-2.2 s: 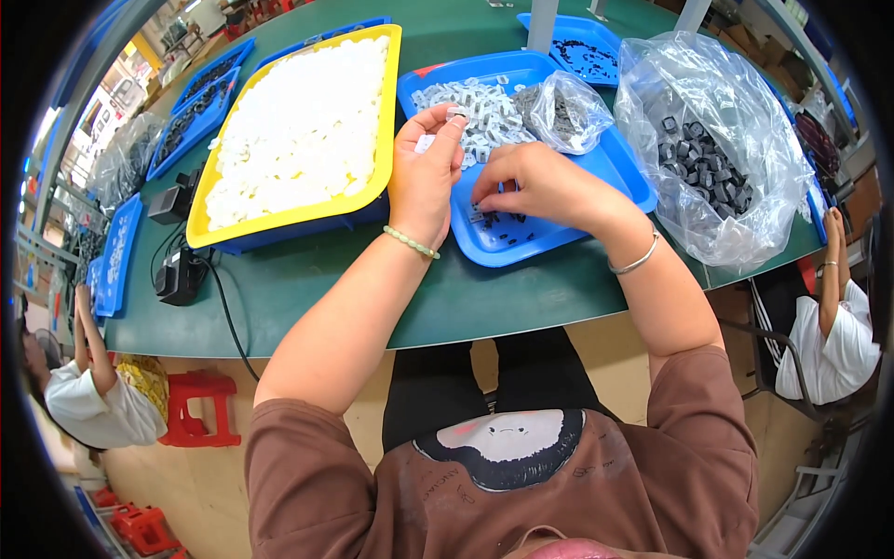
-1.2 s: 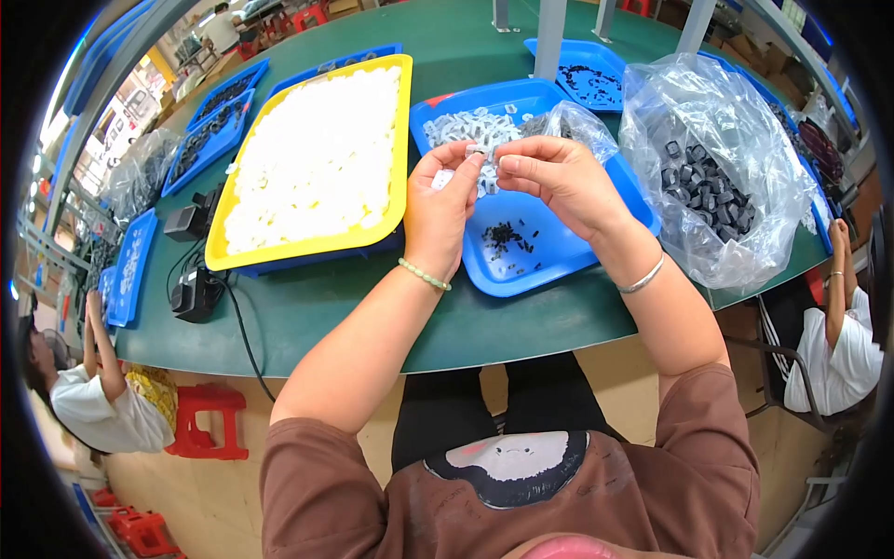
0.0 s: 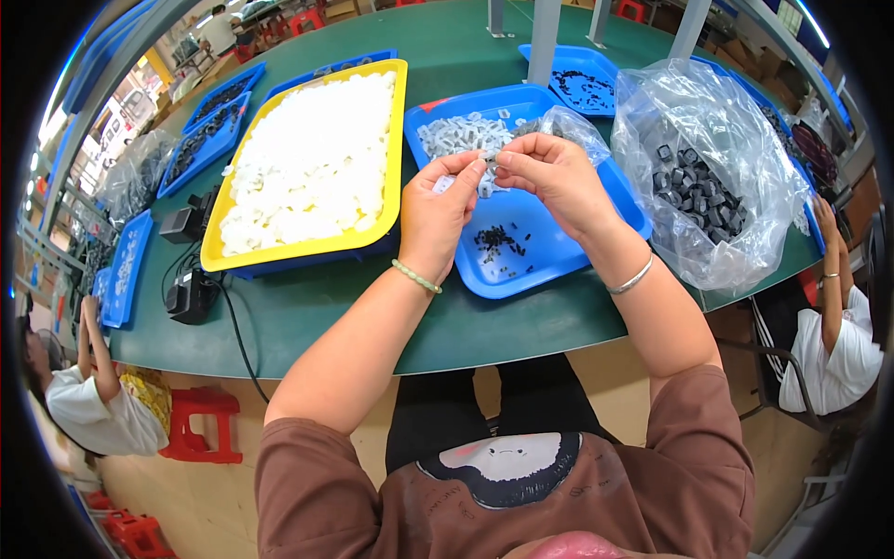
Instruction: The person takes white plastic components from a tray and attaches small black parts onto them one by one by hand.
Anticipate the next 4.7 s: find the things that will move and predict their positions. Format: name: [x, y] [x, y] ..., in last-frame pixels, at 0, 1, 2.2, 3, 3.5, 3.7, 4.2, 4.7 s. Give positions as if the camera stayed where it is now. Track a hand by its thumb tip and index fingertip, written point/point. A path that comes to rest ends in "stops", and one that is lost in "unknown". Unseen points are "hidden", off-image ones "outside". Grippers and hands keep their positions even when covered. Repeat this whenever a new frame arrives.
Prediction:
white plastic component: hidden hidden hidden hidden [462, 160] [459, 153] [473, 153] [482, 155]
left hand: [481, 163]/[482, 159] [484, 164]/[483, 162] [484, 165]/[488, 164] [442, 156]/[450, 155] [453, 154]/[471, 151] [455, 154]/[465, 150] [469, 155]/[475, 148] [477, 160]/[478, 152]
right hand: [505, 154]/[501, 153] [510, 156]/[506, 161] [511, 156]/[511, 153] [539, 192]/[535, 185] [536, 242]/[535, 240] [541, 240]/[540, 238] [542, 231]/[546, 227] [519, 188]/[515, 181]

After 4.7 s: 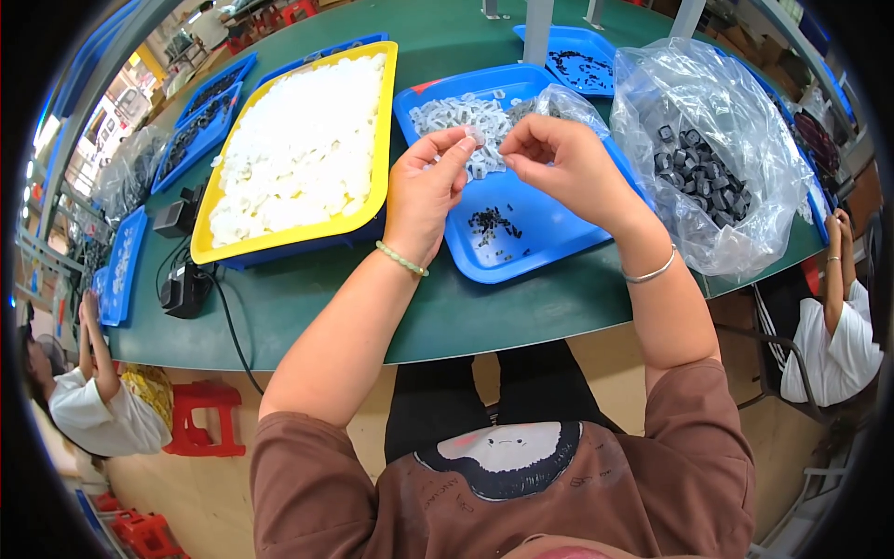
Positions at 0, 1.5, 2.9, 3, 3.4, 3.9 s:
small black part: [504, 155] hidden [483, 152] [473, 146] [476, 149] [470, 145]
left hand: [469, 141]/[470, 132] [486, 146]/[488, 147] [481, 158]/[482, 154] [473, 151]/[475, 146] [478, 154]/[480, 144] [471, 148]/[475, 140]
right hand: [513, 169]/[509, 161] [501, 148]/[500, 135] [494, 154]/[495, 145] [541, 122]/[539, 116] [565, 144]/[563, 142] [551, 106]/[545, 108]

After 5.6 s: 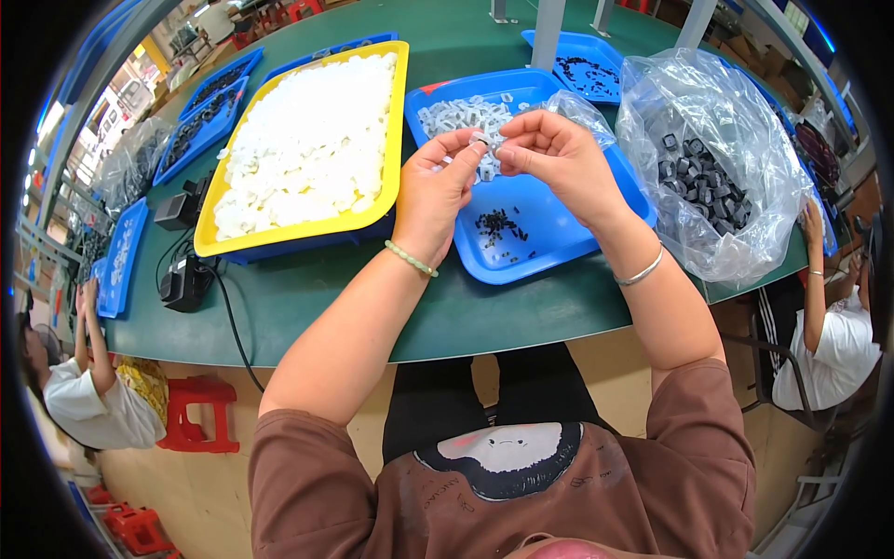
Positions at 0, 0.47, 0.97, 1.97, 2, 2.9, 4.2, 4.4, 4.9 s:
white plastic component: hidden hidden hidden [474, 141] [480, 145] [486, 151] stops
left hand: [480, 143]/[479, 136] [485, 150]/[482, 141] [485, 147]/[496, 146] [471, 139]/[472, 129] [474, 139]/[476, 130] [481, 145]/[486, 134] [496, 158]/[490, 139] [494, 159]/[491, 148] [490, 154]/[494, 145]
right hand: [507, 145]/[502, 141] [501, 152]/[504, 147] [509, 150]/[508, 143] [563, 130]/[560, 120] [570, 132]/[569, 122] [524, 200]/[528, 198] [510, 141]/[509, 138] [508, 142]/[508, 138] [502, 153]/[503, 147]

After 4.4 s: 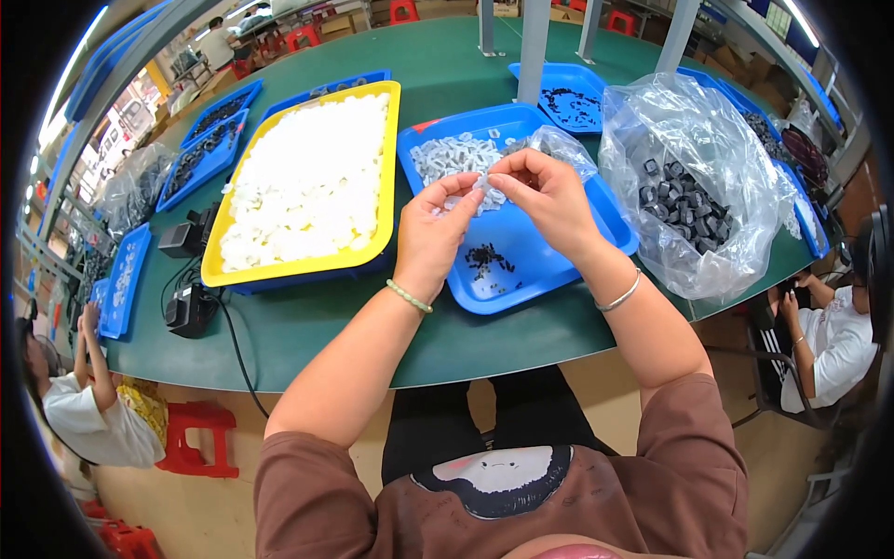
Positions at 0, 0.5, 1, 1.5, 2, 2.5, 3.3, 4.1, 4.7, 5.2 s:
handful of white plastic components: [448, 204] [446, 205] [448, 202] [459, 206] [468, 211] [459, 207] [447, 204] [439, 203] [438, 204] [427, 202]
white plastic component: [483, 182] [479, 183] [480, 180] [490, 195] [498, 201] [489, 193] [480, 191] [475, 182] [477, 183] [467, 176]
small black part: hidden hidden hidden hidden hidden [491, 194] [479, 192] [475, 185] [475, 184] [466, 178]
left hand: [482, 194]/[479, 183] [478, 189]/[482, 180] [480, 191]/[480, 180] [493, 203]/[491, 193] [498, 209]/[494, 203] [487, 197]/[482, 195] [481, 199]/[476, 189] [476, 191]/[475, 180] [477, 188]/[474, 180] [469, 182]/[466, 173]
right hand: [494, 178]/[494, 174] [490, 189]/[490, 183] [488, 180]/[494, 174] [496, 202]/[499, 199] [501, 210]/[510, 208] [501, 203]/[510, 197] [569, 156]/[565, 150] [552, 156]/[559, 157] [504, 186]/[495, 178] [502, 171]/[489, 159]

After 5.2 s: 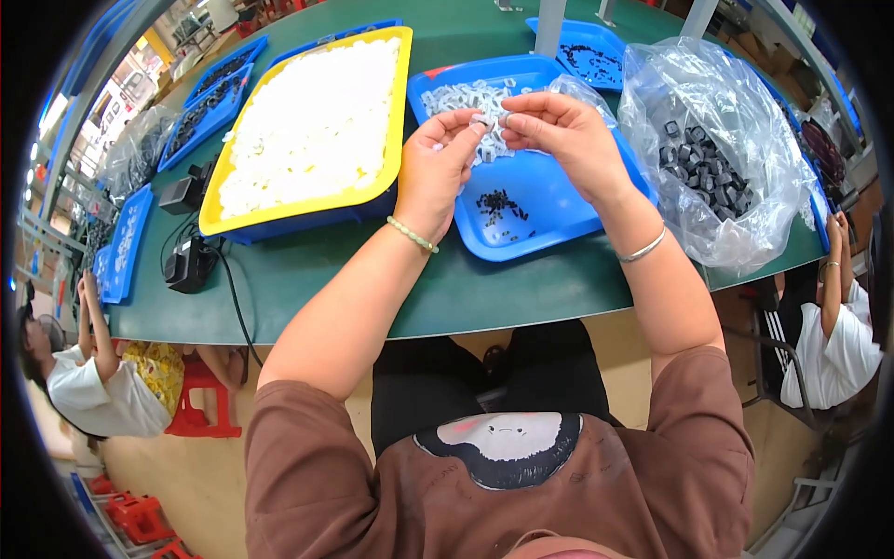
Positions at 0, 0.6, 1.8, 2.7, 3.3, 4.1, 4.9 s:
handful of white plastic components: [437, 145] hidden hidden hidden [452, 166] [457, 161] [465, 158]
white plastic component: [481, 120] [477, 118] [493, 126] [497, 132] hidden hidden hidden
white plastic component: hidden hidden hidden hidden hidden [471, 143] [493, 152]
small black part: [479, 122] [476, 118] [493, 128] [497, 132] hidden hidden hidden
left hand: [483, 126]/[479, 118] [476, 121]/[472, 114] [485, 131]/[490, 125] [490, 131]/[500, 127] [456, 143]/[474, 125] [467, 142]/[487, 119] [487, 154]/[496, 109]
right hand: [518, 116]/[505, 104] [507, 119]/[499, 117] [507, 131]/[506, 125] [510, 132]/[508, 135] [533, 106]/[526, 97] [514, 204]/[514, 199] [508, 154]/[499, 153]

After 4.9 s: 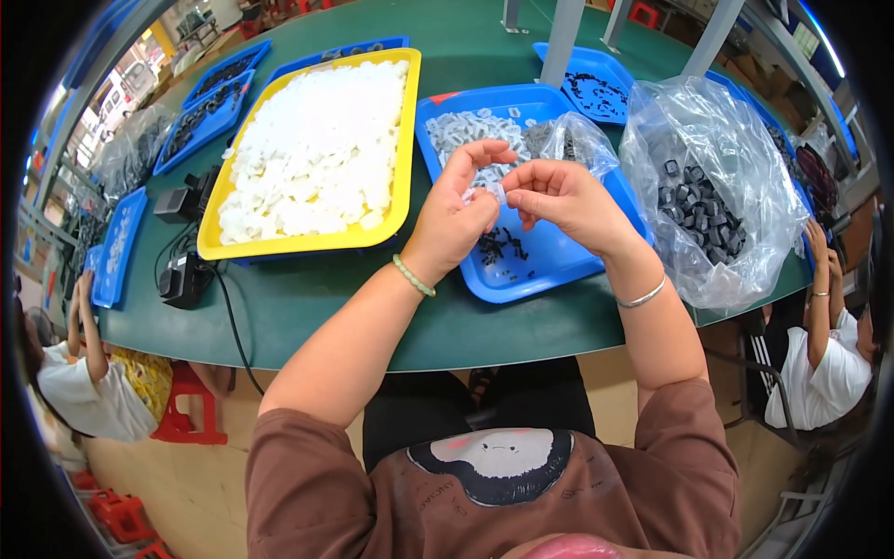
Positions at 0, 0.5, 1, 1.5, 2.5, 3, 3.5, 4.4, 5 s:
handful of white plastic components: [471, 197] [469, 190] [450, 187] [451, 188] [470, 190] [479, 195] [455, 187] [446, 186] [444, 185]
white plastic component: [499, 193] [509, 168] [502, 164] [501, 165] [513, 174] [517, 183] [500, 167] stops
small black part: hidden hidden [517, 165] [518, 171] [513, 177] [517, 186] [501, 169] [494, 164] [490, 162]
left hand: [493, 195]/[504, 148] [506, 188]/[501, 171] [494, 172]/[495, 164] [496, 175]/[496, 167] [509, 186]/[509, 174] [514, 192]/[513, 182] [501, 174]/[498, 165] [492, 168]/[489, 159] [490, 165]/[487, 157]
right hand: [514, 196]/[504, 193] [518, 172]/[512, 172] [526, 167]/[516, 159] [525, 177]/[533, 159] [524, 179]/[521, 173] [522, 193]/[531, 184] [580, 161]/[575, 154] [522, 168]/[508, 160] [522, 165]/[511, 157]

